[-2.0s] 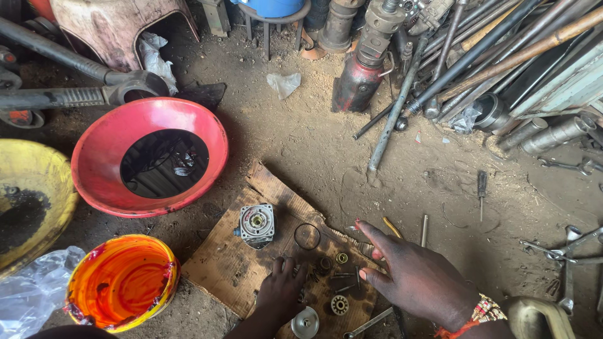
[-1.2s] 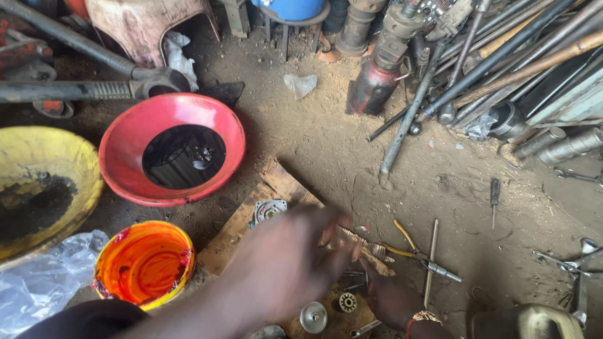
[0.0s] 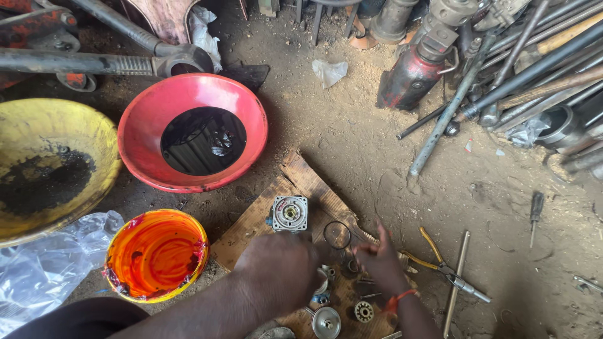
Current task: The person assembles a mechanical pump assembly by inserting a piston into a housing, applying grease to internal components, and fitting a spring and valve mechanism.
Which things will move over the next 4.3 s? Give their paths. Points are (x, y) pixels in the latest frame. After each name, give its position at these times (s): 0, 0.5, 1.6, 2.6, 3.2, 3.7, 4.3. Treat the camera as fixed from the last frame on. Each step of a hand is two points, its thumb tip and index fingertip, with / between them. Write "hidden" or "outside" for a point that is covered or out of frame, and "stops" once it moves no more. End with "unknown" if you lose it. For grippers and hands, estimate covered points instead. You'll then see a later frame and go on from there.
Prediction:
black coil spring: hidden (324, 225) (310, 253) (315, 250) (357, 240) (384, 269) (385, 268)
round metal spring seat washer: hidden hidden hidden hidden (395, 212) (396, 268) (394, 268)
left hand: (321, 287)/(322, 256) (328, 244)/(314, 222) (302, 269)/(306, 248) (320, 271)/(312, 238) (365, 270)/(361, 229) (372, 306)/(381, 262) (376, 305)/(382, 262)
right hand: (355, 251)/(380, 222) (350, 217)/(357, 179) (349, 271)/(380, 241) (351, 278)/(357, 234) (398, 211)/(425, 169) (414, 276)/(439, 236) (401, 290)/(432, 239)

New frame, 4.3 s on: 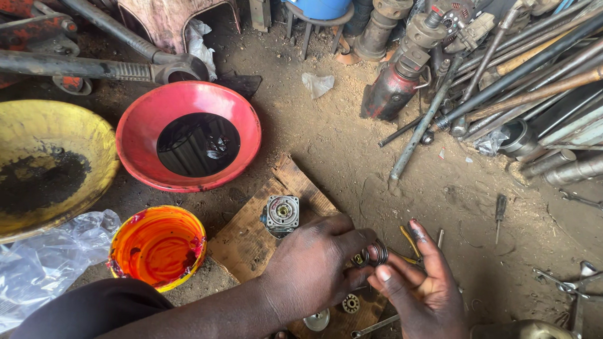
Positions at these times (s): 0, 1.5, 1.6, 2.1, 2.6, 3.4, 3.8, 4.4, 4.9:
black coil spring: (373, 253) (345, 243) (342, 243) (362, 240) (377, 234) (378, 254) (380, 274) (371, 253) (386, 256)
round metal spring seat washer: (381, 252) (353, 243) (350, 242) hidden hidden hidden hidden hidden (384, 266)
brass piston with black seals: (358, 258) hidden hidden (378, 238) (405, 263) (435, 254) (403, 267) (376, 250) (386, 248)
left hand: (367, 281)/(371, 244) (350, 266)/(349, 235) (348, 268)/(350, 234) (367, 265)/(364, 233) (385, 261)/(389, 233) (382, 284)/(378, 244) (389, 307)/(382, 272) (385, 280)/(368, 256) (378, 288)/(381, 218)
right hand: (387, 274)/(413, 229) (350, 271)/(362, 237) (345, 275)/(360, 239) (378, 230)/(386, 208) (408, 268)/(424, 218) (419, 260)/(458, 213) (408, 268)/(451, 235) (376, 283)/(443, 235) (397, 275)/(475, 219)

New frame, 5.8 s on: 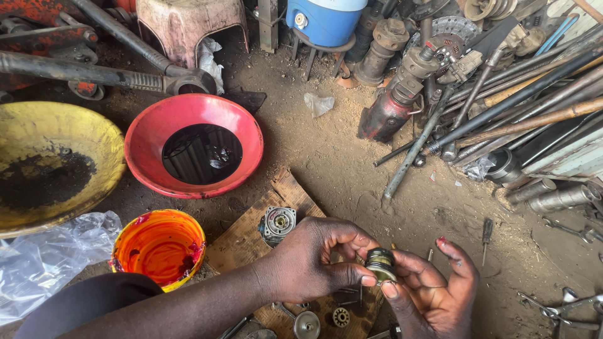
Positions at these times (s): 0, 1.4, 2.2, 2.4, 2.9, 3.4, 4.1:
black coil spring: (380, 266) (383, 261) (367, 250) (370, 243) (367, 233) (364, 236) (369, 230)
round metal spring seat washer: (380, 275) (382, 269) (366, 258) (368, 252) (365, 240) (361, 242) (365, 235)
brass piston with black seals: (380, 261) (383, 255) (369, 243) (371, 236) (369, 227) (366, 231) (372, 226)
left hand: (372, 285)/(379, 257) (381, 268)/(383, 250) (360, 252)/(365, 241) (362, 253)/(368, 231) (351, 248)/(361, 214) (351, 243)/(361, 223) (350, 233)/(356, 216)
right hand: (389, 281)/(445, 238) (393, 274)/(440, 228) (383, 261)/(410, 223) (382, 258)/(416, 214) (379, 253)/(427, 201) (375, 250)/(412, 207) (376, 247)/(425, 208)

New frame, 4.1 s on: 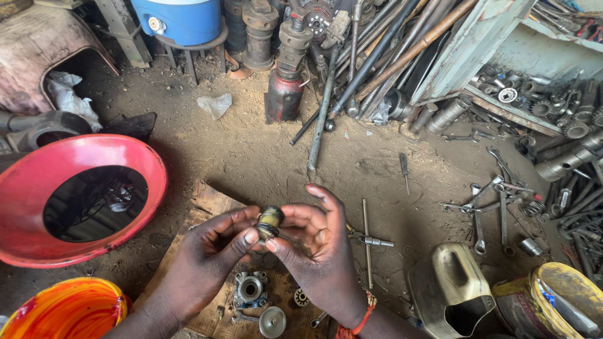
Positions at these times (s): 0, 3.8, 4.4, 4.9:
black coil spring: (268, 226) hidden (74, 148) (60, 147)
brass piston with black seals: (269, 220) hidden (87, 141) (72, 141)
left hand: (252, 236)/(259, 215) (63, 201)/(34, 181) (78, 157)/(61, 140) (58, 155)/(45, 138)
right hand: (271, 243)/(308, 185) (385, 154)/(397, 136) outside/(104, 307) outside

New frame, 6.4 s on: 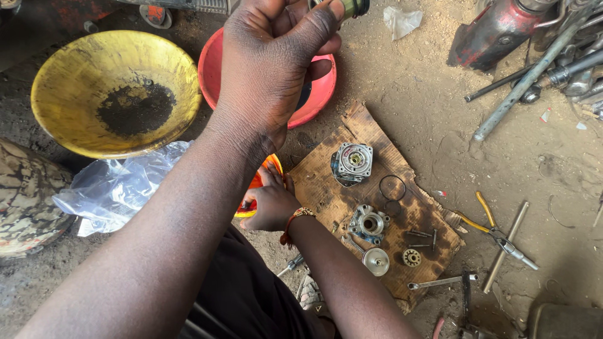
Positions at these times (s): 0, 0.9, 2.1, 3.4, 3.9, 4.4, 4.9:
black coil spring: (337, 7) (454, 150) (502, 217) (509, 215) (502, 212) (503, 207) (512, 217)
round metal spring seat washer: hidden (442, 144) (504, 229) (510, 228) (503, 224) (504, 219) (511, 229)
brass piston with black seals: (351, 5) (466, 154) (502, 209) (507, 206) (502, 202) (503, 199) (512, 208)
left hand: (334, 8)/(325, 15) (440, 164)/(456, 124) (488, 247)/(514, 178) (489, 238)/(515, 179) (482, 237)/(507, 175) (484, 236)/(509, 172) (487, 245)/(527, 182)
right hand: (244, 228)/(247, 210) (488, 218)/(516, 163) (472, 264)/(538, 192) (515, 265)/(582, 182) (537, 283)/(579, 180) (594, 245)/(549, 196) (565, 222)/(543, 214)

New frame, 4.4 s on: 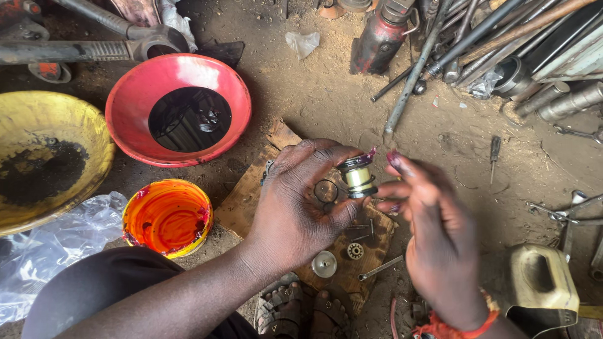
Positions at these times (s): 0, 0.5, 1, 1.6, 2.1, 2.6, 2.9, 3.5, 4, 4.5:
black coil spring: (359, 182) (365, 188) (297, 100) (293, 102) (337, 158) (363, 178) (367, 175) (372, 178) stops
round metal spring seat washer: (362, 191) (367, 198) (303, 110) (298, 112) (340, 167) (365, 188) (370, 185) (375, 187) (380, 189) (379, 190)
brass piston with black seals: (357, 175) (363, 181) (293, 93) (289, 95) (336, 152) (360, 170) (365, 168) (370, 170) (375, 171) (375, 172)
left hand: (356, 209)/(353, 153) (358, 215)/(363, 158) (310, 125)/(285, 72) (305, 126)/(284, 77) (331, 182)/(332, 129) (356, 205)/(354, 144) (365, 202)/(357, 141) (372, 203)/(364, 145) (373, 203)/(366, 148) (369, 206)/(363, 146)
right hand: (418, 194)/(396, 165) (415, 183)/(402, 180) (273, 264)/(249, 232) (239, 269)/(232, 233) (355, 201)/(374, 142) (341, 226)/(384, 135) (364, 196)/(383, 138) (373, 195)/(383, 140) (379, 197)/(391, 141) (390, 196)/(370, 144)

